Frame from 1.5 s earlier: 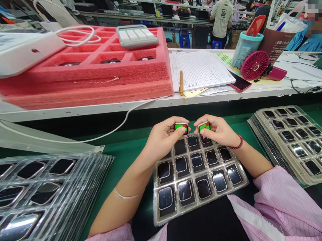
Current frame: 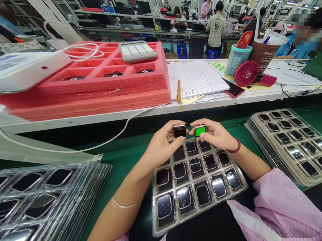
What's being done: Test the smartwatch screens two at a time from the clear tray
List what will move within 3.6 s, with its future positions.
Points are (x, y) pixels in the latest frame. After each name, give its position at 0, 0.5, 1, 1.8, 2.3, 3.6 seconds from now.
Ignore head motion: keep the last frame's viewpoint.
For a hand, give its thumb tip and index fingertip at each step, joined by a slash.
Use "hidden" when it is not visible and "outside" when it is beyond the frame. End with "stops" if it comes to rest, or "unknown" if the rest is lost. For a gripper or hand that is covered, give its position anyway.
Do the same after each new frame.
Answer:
square smartwatch body: (180, 132) (177, 132) (179, 130) (179, 123) hidden (185, 133)
square smartwatch body: (200, 131) (200, 131) (200, 127) (198, 123) (199, 130) (196, 131)
left hand: (186, 138)/(185, 125) (185, 136)/(185, 126) (186, 138)/(184, 120) (185, 130)/(181, 116) unknown
right hand: (199, 136)/(190, 127) (201, 137)/(189, 124) (199, 137)/(191, 117) (197, 132)/(192, 116) (205, 136)/(189, 123) (197, 141)/(190, 128)

